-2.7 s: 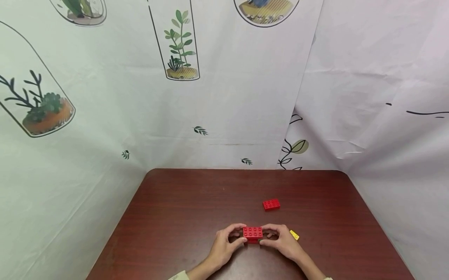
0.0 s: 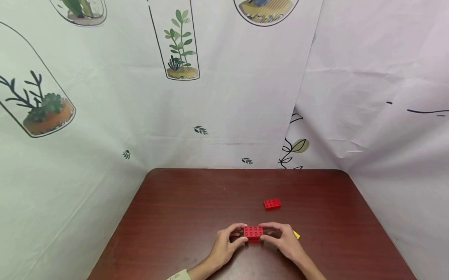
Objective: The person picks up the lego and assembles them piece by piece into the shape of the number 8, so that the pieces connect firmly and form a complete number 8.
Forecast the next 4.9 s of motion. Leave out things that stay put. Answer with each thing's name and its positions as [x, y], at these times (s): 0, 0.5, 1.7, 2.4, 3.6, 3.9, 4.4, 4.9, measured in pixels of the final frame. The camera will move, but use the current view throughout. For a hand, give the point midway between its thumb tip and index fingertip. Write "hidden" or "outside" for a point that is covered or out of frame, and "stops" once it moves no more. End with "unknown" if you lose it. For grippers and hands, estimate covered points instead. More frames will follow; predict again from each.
right hand: [257, 234] [257, 236] [257, 236] [266, 233] [290, 238] stops

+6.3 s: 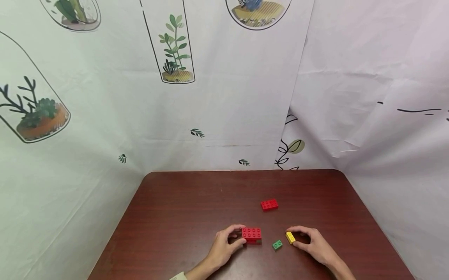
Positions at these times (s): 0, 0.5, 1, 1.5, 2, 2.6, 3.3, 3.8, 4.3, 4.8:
small yellow lego brick: [290, 237] [286, 228] [277, 218] [265, 221] [261, 228] [259, 231] stops
right hand: [287, 240] [283, 231] [275, 221] [263, 224] [258, 231] [256, 235] stops

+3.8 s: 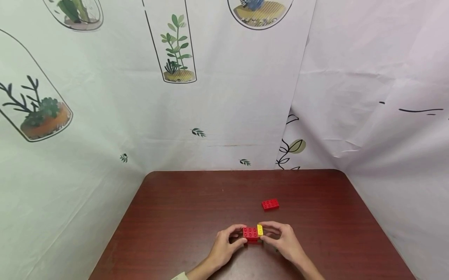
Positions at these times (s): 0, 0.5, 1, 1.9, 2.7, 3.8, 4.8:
left hand: [244, 237] [245, 237] [245, 237] [245, 237] [245, 237] [243, 234] [260, 244]
right hand: [257, 235] [256, 235] [257, 235] [256, 235] [267, 231] [280, 241] [264, 230]

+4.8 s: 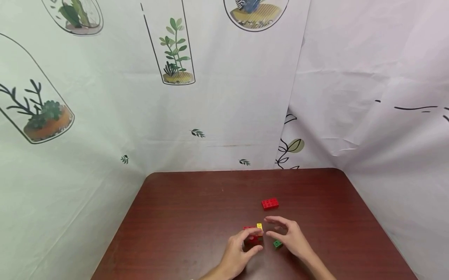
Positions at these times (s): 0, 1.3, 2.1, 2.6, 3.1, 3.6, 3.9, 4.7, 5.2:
left hand: [260, 243] [245, 232] stops
right hand: [264, 229] [277, 235] [278, 244] [276, 247] [275, 248] [274, 247] [274, 248] [276, 247] [275, 240]

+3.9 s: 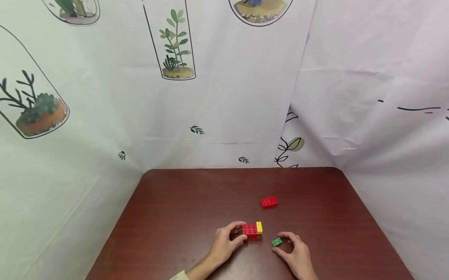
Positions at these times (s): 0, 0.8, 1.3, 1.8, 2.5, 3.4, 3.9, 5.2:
small green lego brick: [276, 242] [278, 241] [278, 235] [274, 220] [254, 217] [246, 227] stops
right hand: [273, 246] [274, 245] [274, 239] [271, 222] [251, 221] [242, 232] stops

